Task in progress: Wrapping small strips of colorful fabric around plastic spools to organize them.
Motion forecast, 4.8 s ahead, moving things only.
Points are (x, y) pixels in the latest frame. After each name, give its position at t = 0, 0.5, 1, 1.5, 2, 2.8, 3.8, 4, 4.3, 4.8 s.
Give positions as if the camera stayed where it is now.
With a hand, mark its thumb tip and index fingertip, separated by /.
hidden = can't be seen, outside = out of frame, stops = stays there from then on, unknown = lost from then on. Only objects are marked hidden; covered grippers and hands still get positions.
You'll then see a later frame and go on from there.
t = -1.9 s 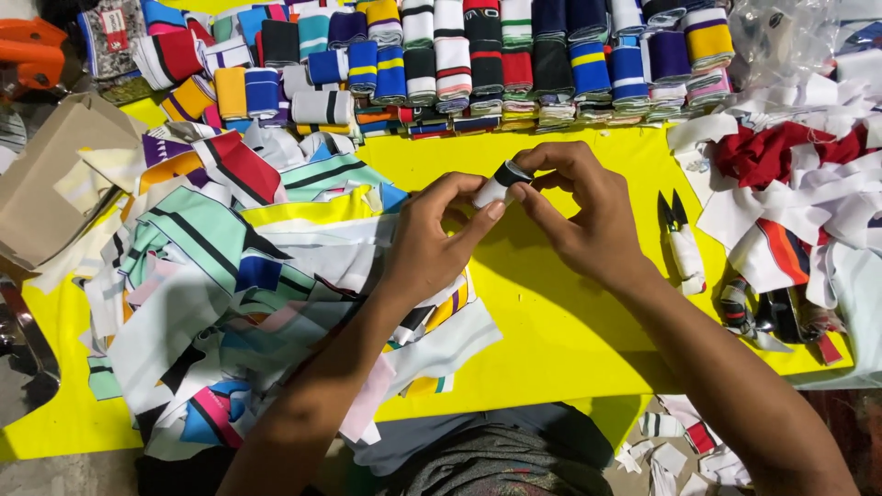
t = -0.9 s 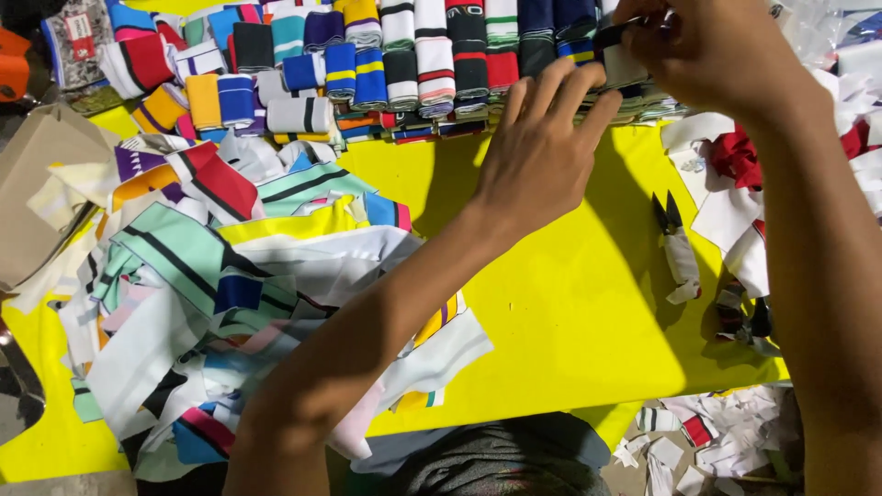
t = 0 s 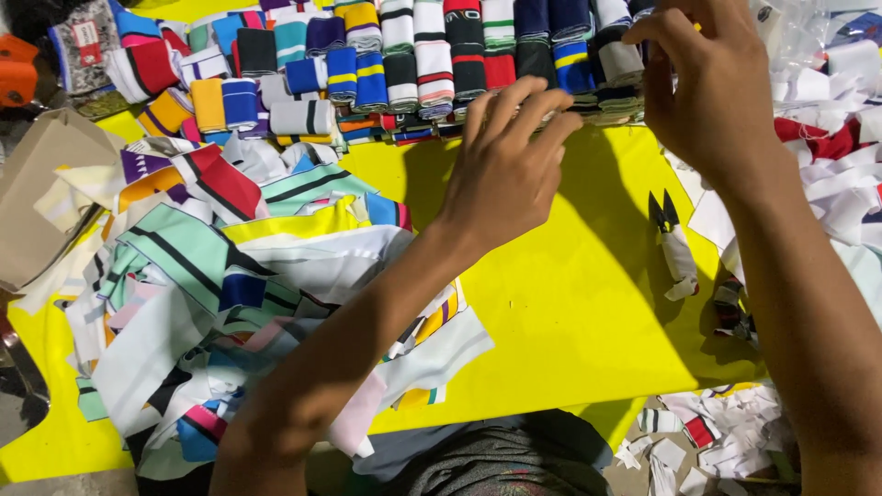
blue and white fabric strip: hidden (416, 287) (498, 234) (519, 236) (579, 258) (522, 219) (534, 246) (529, 241) (523, 233) (497, 260)
left hand: (551, 148)/(574, 124) (413, 182)/(446, 185) (465, 243)/(463, 227) (457, 241)/(461, 248) (586, 308)/(574, 267) (464, 273)/(473, 255) (488, 252)/(506, 228) (492, 244)/(496, 212) (484, 241)/(491, 182) (501, 234)/(500, 219)
right hand: (653, 43)/(637, 33) (433, 282)/(424, 271) (550, 202)/(556, 212) (567, 200)/(576, 192) (551, 160)/(536, 179) (573, 144)/(551, 184) (534, 183)/(525, 189) (520, 184)/(507, 182) (535, 205)/(516, 206) (497, 241)/(470, 243)

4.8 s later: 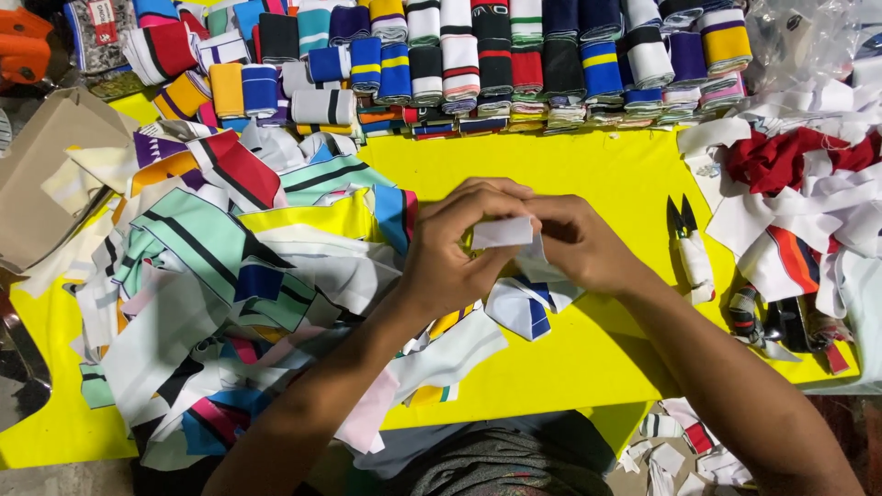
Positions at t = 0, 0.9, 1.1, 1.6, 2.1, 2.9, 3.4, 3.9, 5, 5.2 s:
blue and white fabric strip: (524, 259) (521, 247) (521, 250) (526, 246) (521, 246) (524, 243) (525, 247) (523, 248) (516, 244) (514, 238)
left hand: (534, 233)/(532, 218) (499, 216)/(496, 193) (497, 216)/(504, 194) (474, 210)/(494, 182) (498, 214)/(499, 193) (505, 217)/(501, 195) (497, 221)/(499, 199) (484, 223)/(499, 210) (499, 223)/(493, 186) (493, 216)/(489, 194)
right hand: (521, 240)/(494, 241) (530, 213)/(518, 193) (529, 214)/(517, 189) (550, 203)/(536, 184) (525, 206)/(505, 193) (526, 210)/(517, 187) (524, 214)/(513, 195) (530, 219)/(519, 210) (520, 208)/(508, 199) (520, 206)/(511, 192)

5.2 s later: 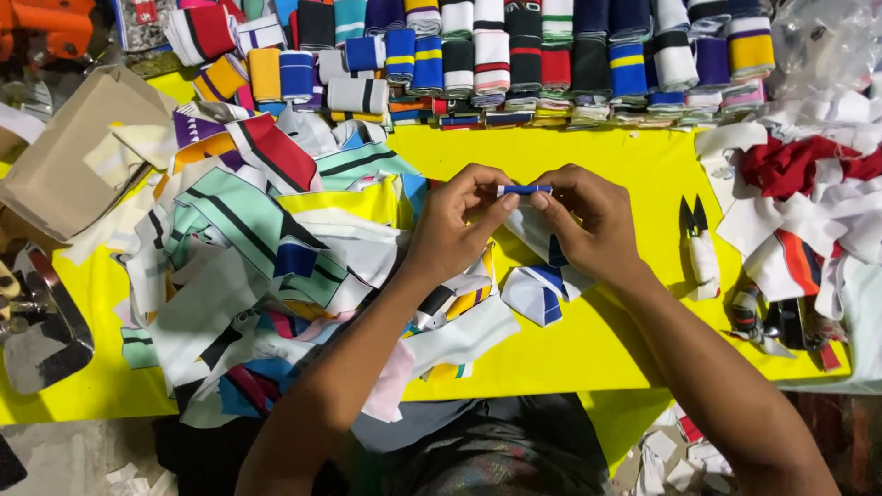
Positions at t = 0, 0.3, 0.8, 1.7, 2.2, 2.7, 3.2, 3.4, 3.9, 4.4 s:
left hand: (513, 204)/(509, 184) (514, 201)/(513, 182) (509, 202)/(514, 183) (511, 203)/(505, 176) (512, 198)/(508, 182) (515, 203)/(511, 184) (486, 195)/(512, 184) (507, 202)/(509, 174) (538, 223)/(514, 147) (516, 203)/(510, 183)
right hand: (538, 196)/(530, 182) (535, 200)/(535, 184) (544, 214)/(537, 189) (531, 198)/(523, 171) (532, 203)/(525, 169) (537, 199)/(526, 176) (566, 204)/(541, 187) (550, 193)/(541, 160) (529, 209)/(510, 191) (535, 207)/(519, 183)

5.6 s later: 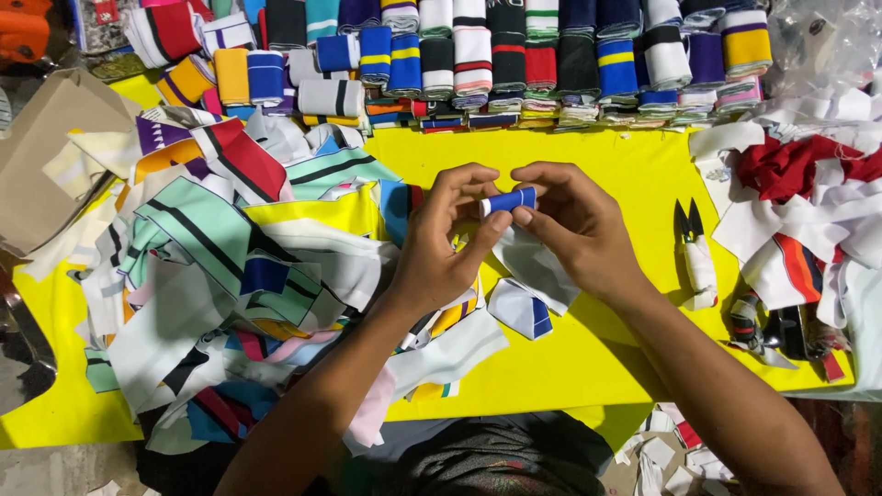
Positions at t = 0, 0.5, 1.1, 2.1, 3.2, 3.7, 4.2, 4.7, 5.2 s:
left hand: (501, 224)/(492, 177) (497, 217)/(497, 195) (489, 213)/(498, 189) (498, 222)/(498, 200) (472, 213)/(500, 199) (502, 223)/(500, 188) (496, 216)/(493, 195) stops
right hand: (519, 218)/(515, 170) (521, 219)/(510, 194) (531, 218)/(519, 194) (523, 218)/(515, 195) (543, 216)/(525, 195) (521, 219)/(509, 197) (522, 216)/(509, 200) (528, 207)/(514, 201) (525, 215)/(516, 199)

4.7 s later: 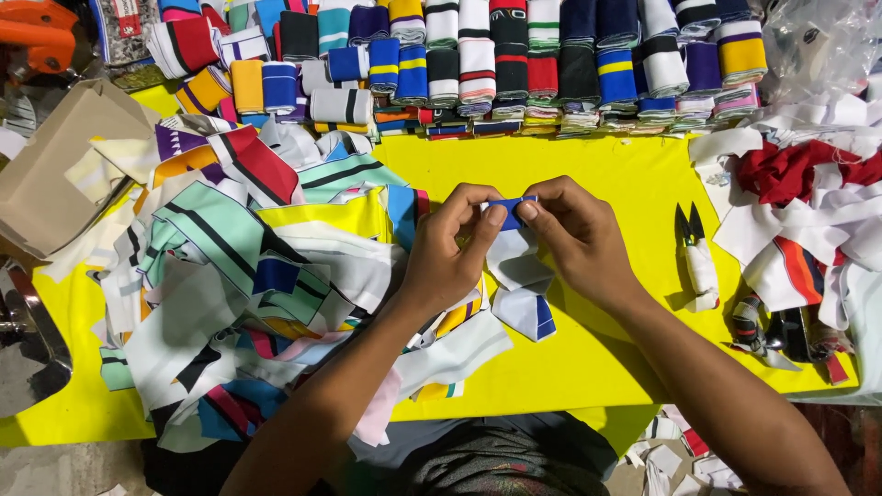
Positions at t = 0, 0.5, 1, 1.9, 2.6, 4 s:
left hand: (501, 218)/(503, 203) (500, 218)/(500, 197) (490, 217)/(502, 199) (510, 222)/(506, 202) (502, 216)/(503, 202) (502, 218)/(497, 181)

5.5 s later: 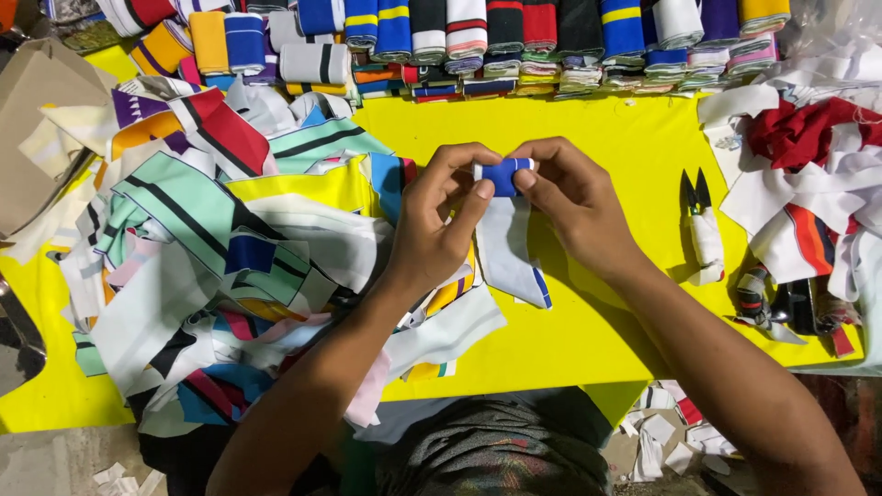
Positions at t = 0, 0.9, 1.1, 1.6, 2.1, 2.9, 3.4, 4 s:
left hand: (486, 191)/(493, 160) (486, 186)/(489, 169) (480, 183)/(476, 164) (499, 196)/(495, 170) (491, 192)/(491, 164) (496, 198)/(493, 180) (497, 198)/(490, 168) (460, 181)/(486, 163)
right hand: (526, 177)/(506, 153) (517, 192)/(503, 177) (519, 181)/(495, 153) (524, 184)/(509, 169) (520, 186)/(512, 160) (524, 189)/(522, 166) (518, 187)/(505, 170) (531, 185)/(509, 172)

